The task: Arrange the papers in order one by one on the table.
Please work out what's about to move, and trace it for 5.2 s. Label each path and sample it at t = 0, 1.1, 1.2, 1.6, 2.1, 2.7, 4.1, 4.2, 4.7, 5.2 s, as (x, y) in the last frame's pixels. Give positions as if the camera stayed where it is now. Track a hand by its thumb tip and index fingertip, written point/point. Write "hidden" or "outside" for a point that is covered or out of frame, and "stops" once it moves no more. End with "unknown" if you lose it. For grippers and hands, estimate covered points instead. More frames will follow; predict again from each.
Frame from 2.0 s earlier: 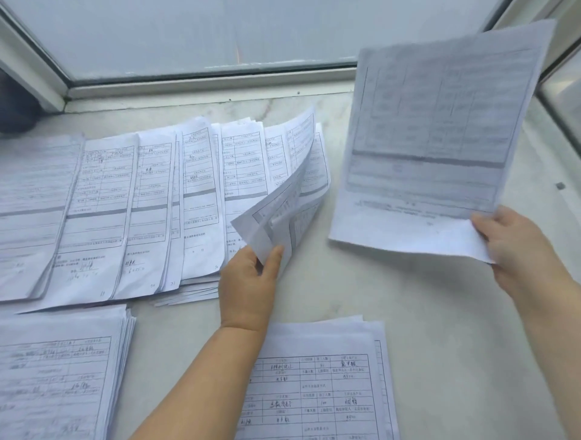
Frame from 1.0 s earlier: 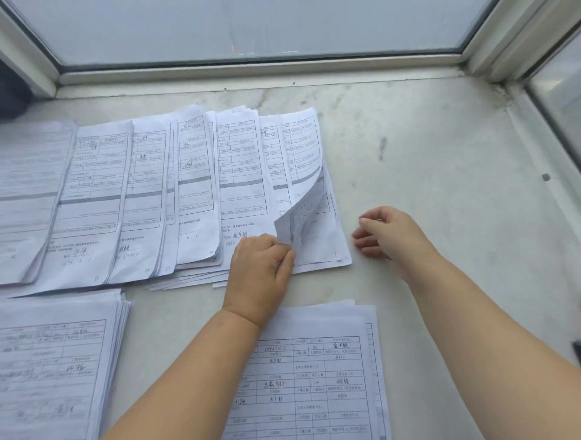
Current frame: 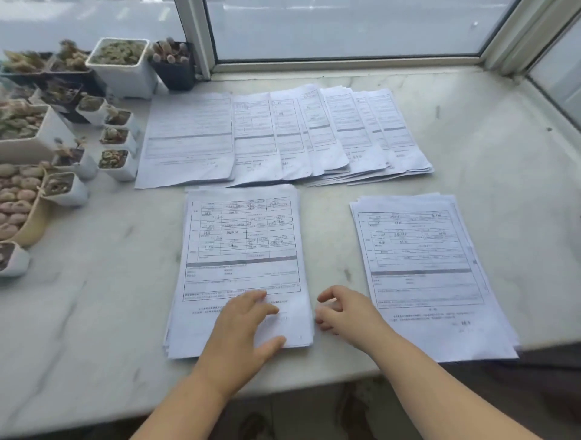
densely filled form: (243, 268) (244, 265) (244, 264) (243, 265) (244, 266) (241, 264) (266, 111) (264, 111) (239, 124) (256, 134)
thin bundle of forms: (188, 139) (188, 139) (188, 139) (188, 139) (188, 139) (188, 139) (188, 139) (188, 144) (139, 97) (194, 139)
left hand: (282, 338)/(278, 315) (275, 333)/(264, 335) (275, 334)/(261, 338) (264, 324)/(251, 336) (265, 325)/(256, 335) (267, 320)/(270, 304) (230, 173)/(212, 155) (220, 173)/(215, 150) (143, 134)/(159, 154) (202, 175)/(213, 167)
right hand: (316, 309)/(317, 304) (287, 321)/(287, 304) (288, 316)/(296, 298) (289, 320)/(291, 306) (291, 307)/(291, 315) (297, 294)/(286, 295) (272, 150)/(272, 142) (272, 151)/(271, 142) (271, 155)/(263, 149) (289, 149)/(285, 141)

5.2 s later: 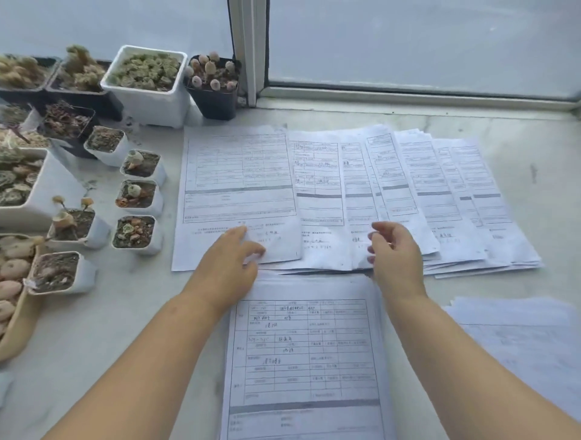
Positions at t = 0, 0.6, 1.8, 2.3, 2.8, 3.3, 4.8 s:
filled-in form: (307, 372) (307, 372) (297, 385) (299, 385) (304, 396) (329, 360) (464, 138)
left hand: (253, 255)/(265, 241) outside outside outside outside outside (409, 241)/(404, 244)
right hand: (375, 234)/(370, 222) outside outside outside outside outside (460, 202)/(469, 199)

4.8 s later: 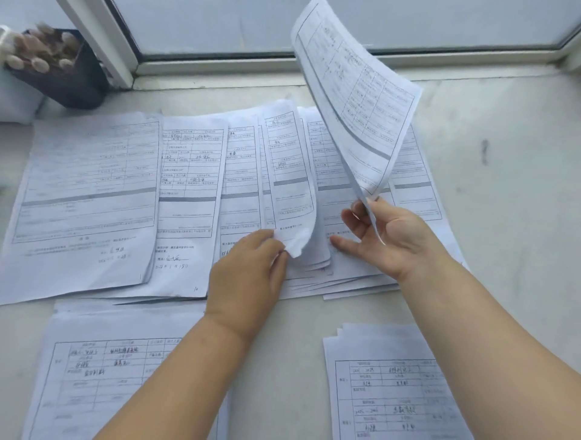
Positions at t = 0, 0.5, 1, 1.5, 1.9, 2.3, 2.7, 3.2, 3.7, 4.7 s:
filled-in form: (359, 113) (349, 120) (457, 106) (292, 192) (321, 186) (321, 186) (321, 186) (321, 186) (321, 186) (328, 187)
bundle of forms with curled corners: (290, 180) (289, 186) (244, 198) (177, 177) (278, 180) (280, 180) (282, 181) (283, 183) (284, 179) (288, 183)
left hand: (283, 255)/(282, 258) (307, 268)/(291, 254) (221, 226)/(228, 239) (160, 230)/(171, 245) (277, 249)/(269, 260) (273, 250)/(279, 264) (283, 259)/(282, 250) (265, 243)/(257, 267) (269, 255)/(243, 197) (287, 273)/(295, 254)
right hand: (356, 200)/(358, 198) (338, 198)/(341, 194) (426, 169)/(425, 161) (363, 222)/(358, 232) (313, 208)/(317, 225) (286, 211)/(288, 240) (310, 243)/(307, 250) (302, 217)/(314, 244) (341, 206)/(327, 206) (347, 224)/(348, 232)

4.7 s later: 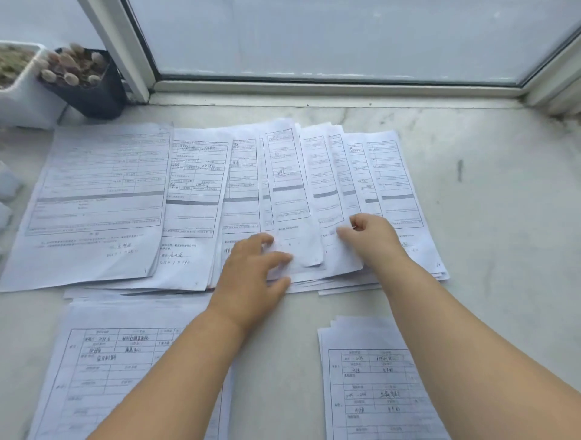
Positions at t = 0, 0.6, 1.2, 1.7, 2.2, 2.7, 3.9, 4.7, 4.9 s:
sparsely filled form: (109, 367) (109, 367) (109, 367) outside (134, 438) outside outside outside (147, 430)
left hand: (287, 270)/(294, 253) (180, 439)/(201, 417) outside outside outside outside outside outside outside
right hand: (341, 228)/(341, 235) (270, 421)/(263, 432) outside outside outside outside outside outside outside

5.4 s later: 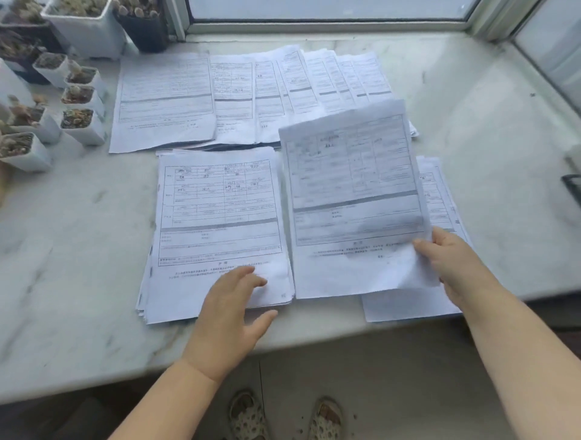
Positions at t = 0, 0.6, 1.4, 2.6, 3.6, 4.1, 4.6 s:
sparsely filled form: (354, 204) (348, 222) stops
stapled form set: (218, 231) (219, 229) (220, 227) (219, 229) (477, 11) (386, 31) (358, 31)
left hand: (275, 311)/(265, 285) (263, 284)/(249, 295) (259, 293)/(257, 282) (243, 304)/(260, 303) (350, 124)/(347, 111) (363, 132)/(341, 118) (340, 123)/(341, 122)
right hand: (413, 242)/(400, 235) (320, 267)/(316, 268) (268, 270)/(284, 261) (273, 233)/(277, 257) (435, 80)/(440, 69) (375, 94)/(377, 88) (356, 94)/(357, 82)

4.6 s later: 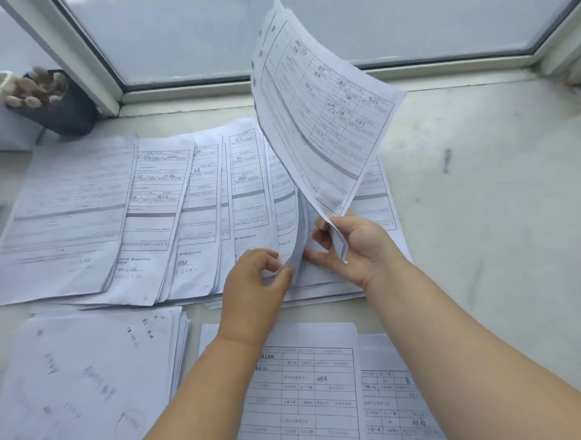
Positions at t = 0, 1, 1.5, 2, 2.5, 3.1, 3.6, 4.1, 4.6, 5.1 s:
filled-in form: (284, 200) (281, 200) (276, 195) (271, 190) (273, 189) (269, 188) (271, 189) (275, 199) (271, 207) (271, 207)
sparsely filled form: (304, 386) (304, 386) (304, 386) (304, 386) (304, 386) (304, 386) (304, 386) (304, 386) (304, 386) (294, 414)
stapled form set: (322, 122) (341, 136) (329, 150) (294, 224) (290, 228) (283, 214) (284, 238) hidden hidden hidden
bundle of forms with curled corners: (249, 195) (249, 195) (188, 192) (245, 193) stops
left hand: (288, 269)/(283, 277) (281, 264)/(282, 272) (143, 255)/(144, 268) (260, 256)/(261, 236) (285, 277)/(277, 264) (277, 261)/(268, 261) (287, 270)/(268, 261) (289, 282)/(281, 235) (221, 409)/(242, 393) outside
right hand: (315, 224)/(316, 208) (314, 234)/(319, 213) (388, 225)/(368, 215) (295, 240)/(287, 237) (285, 234)/(297, 244) (278, 233)/(282, 245) (274, 238)/(290, 246) (296, 216)/(284, 233) (349, 334)/(338, 334) outside

